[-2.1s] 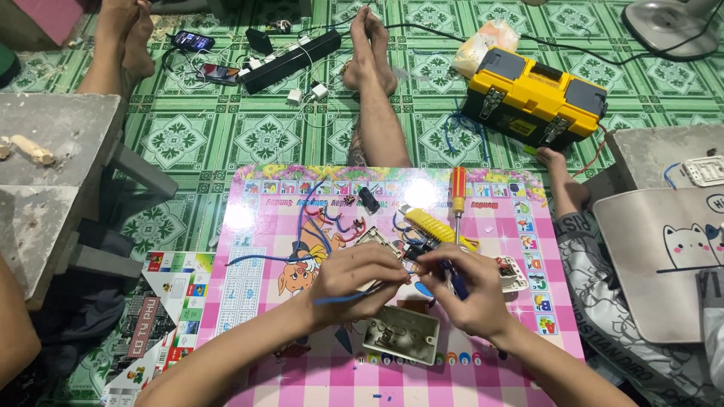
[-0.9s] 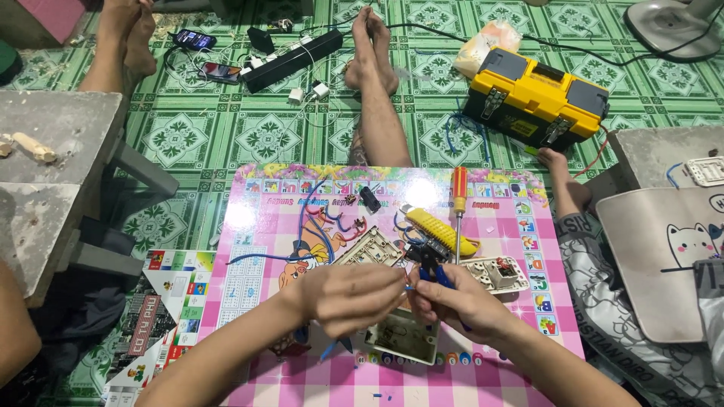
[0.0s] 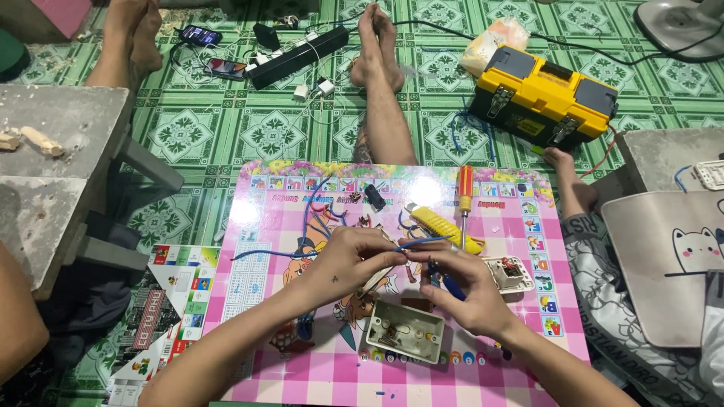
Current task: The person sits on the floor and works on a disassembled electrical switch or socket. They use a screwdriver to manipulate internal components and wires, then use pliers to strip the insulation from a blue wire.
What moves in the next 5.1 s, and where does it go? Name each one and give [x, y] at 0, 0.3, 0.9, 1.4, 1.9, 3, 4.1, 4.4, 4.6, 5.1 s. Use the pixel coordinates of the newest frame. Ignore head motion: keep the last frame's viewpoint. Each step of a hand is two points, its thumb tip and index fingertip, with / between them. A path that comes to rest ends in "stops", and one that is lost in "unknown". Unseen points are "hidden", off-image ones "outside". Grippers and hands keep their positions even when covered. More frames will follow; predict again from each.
short blue wire: [419, 242] [435, 233] [437, 238] [440, 251] [441, 249] [439, 248] [438, 248] [440, 247] [441, 245] [443, 234]
blue-handled pliers: [443, 278] [454, 265] [430, 274] [433, 275] [432, 274] [433, 274] [433, 273] [435, 273] [436, 272] [440, 262]
left hand: [403, 257]/[405, 261] [399, 247]/[404, 241] [396, 248]/[394, 241] [404, 257]/[401, 253] [403, 256]/[402, 252] [404, 259]/[400, 253] [403, 256]/[401, 253] [404, 256]/[402, 247] [404, 256]/[401, 247] [402, 246]/[378, 203]
right hand: [420, 285]/[406, 259] [431, 270]/[423, 235] [426, 274]/[409, 244] [422, 281]/[415, 257] [419, 280]/[414, 257] [421, 280]/[413, 259] [419, 280]/[414, 254] [421, 279]/[417, 252] [422, 276]/[419, 251] [435, 263]/[435, 241]

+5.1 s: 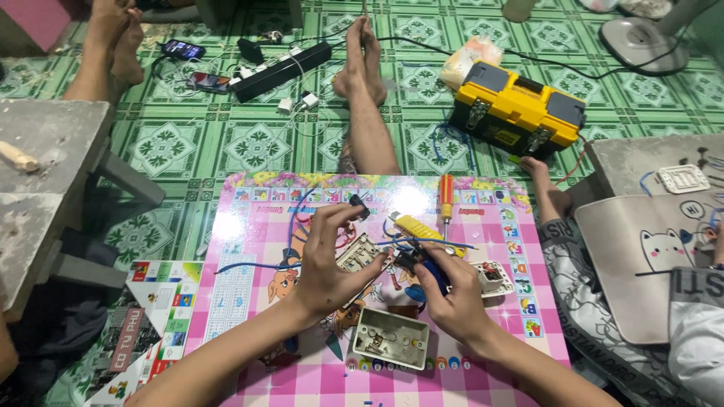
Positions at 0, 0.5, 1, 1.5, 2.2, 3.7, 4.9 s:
short blue wire: [424, 240] [423, 242] [424, 250] [424, 258] [422, 260] [423, 250] [426, 266]
left hand: [385, 253]/[361, 211] [389, 253]/[380, 239] [385, 259]/[385, 250] [382, 260]/[387, 253] [379, 261]/[386, 256] [387, 261]/[386, 252] [385, 260]/[384, 259]
right hand: [418, 269]/[418, 247] [413, 271]/[413, 248] [403, 281]/[401, 257] [400, 283]/[394, 257] [400, 283]/[396, 259] [402, 280]/[400, 252] [402, 280]/[397, 245]

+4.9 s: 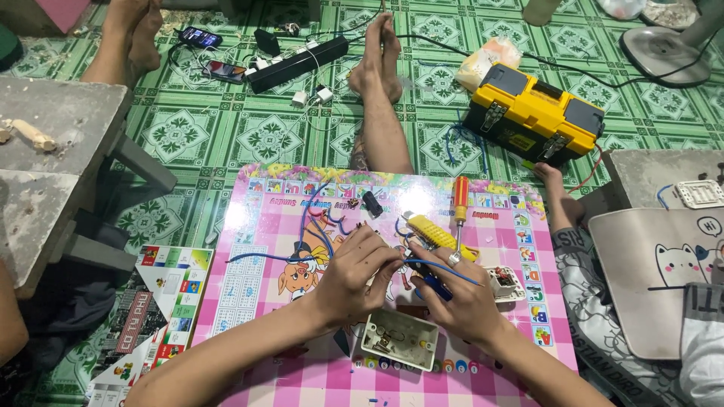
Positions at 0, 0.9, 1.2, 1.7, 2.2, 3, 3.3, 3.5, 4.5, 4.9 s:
short blue wire: [442, 267] [442, 258] [440, 253] [439, 251] [438, 246] [436, 253] [434, 246] [434, 248] [441, 252] [437, 257]
right hand: [415, 279]/[413, 245] [415, 283]/[420, 259] [417, 282]/[411, 260] [418, 281]/[412, 260] [419, 282]/[415, 263] [417, 283]/[413, 263] [418, 280]/[408, 253] [419, 281]/[416, 262] [419, 282]/[414, 261] [418, 278]/[408, 252]

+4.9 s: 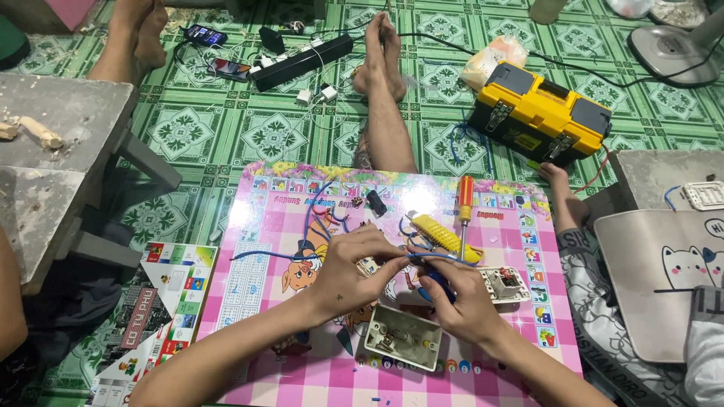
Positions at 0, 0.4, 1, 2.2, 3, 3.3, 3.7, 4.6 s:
short blue wire: [441, 257] [444, 255] [434, 243] [439, 243] [436, 247] [439, 230] [394, 224] [421, 269]
blue-handled pliers: [434, 278] [435, 279] [434, 278] [434, 277] [433, 273] [439, 265] [435, 278] [436, 301]
left hand: [408, 259]/[408, 258] [410, 261]/[412, 254] [403, 259]/[403, 250] [400, 259]/[405, 249] [399, 256]/[403, 251] [400, 244]/[400, 237] [386, 232]/[393, 224] [381, 276]/[386, 270]
right hand: [422, 278]/[412, 252] [422, 282]/[418, 262] [423, 281]/[413, 260] [420, 278]/[415, 258] [423, 273]/[410, 268] [434, 267]/[416, 252] [424, 283]/[415, 262] [425, 301]/[419, 274]

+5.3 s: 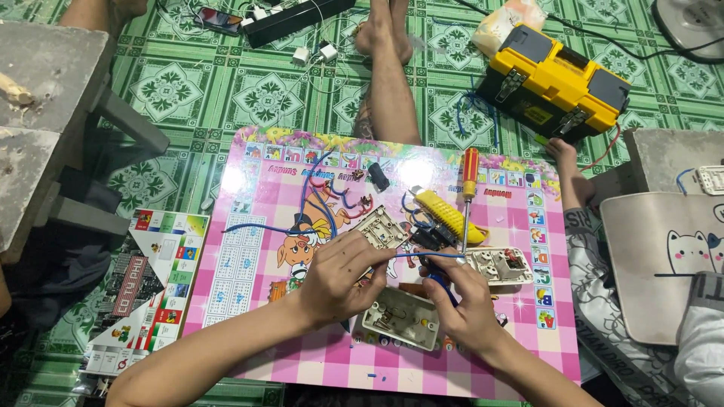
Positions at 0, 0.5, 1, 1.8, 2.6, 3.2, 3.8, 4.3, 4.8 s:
short blue wire: [428, 254] [426, 256] [423, 255] [424, 261] [427, 258] [425, 263] [426, 265] [427, 272] [426, 274]
left hand: [386, 261]/[393, 255] [394, 260]/[398, 252] [382, 259]/[397, 255] [380, 264]/[395, 260] [400, 263]/[399, 258] [393, 264]/[398, 262] [399, 266]/[398, 266] stops
right hand: [426, 282]/[424, 259] [421, 283]/[419, 261] [420, 283]/[416, 262] [419, 287]/[417, 266] [418, 284]/[419, 268] [419, 286]/[416, 271] [413, 287]/[414, 268] stops

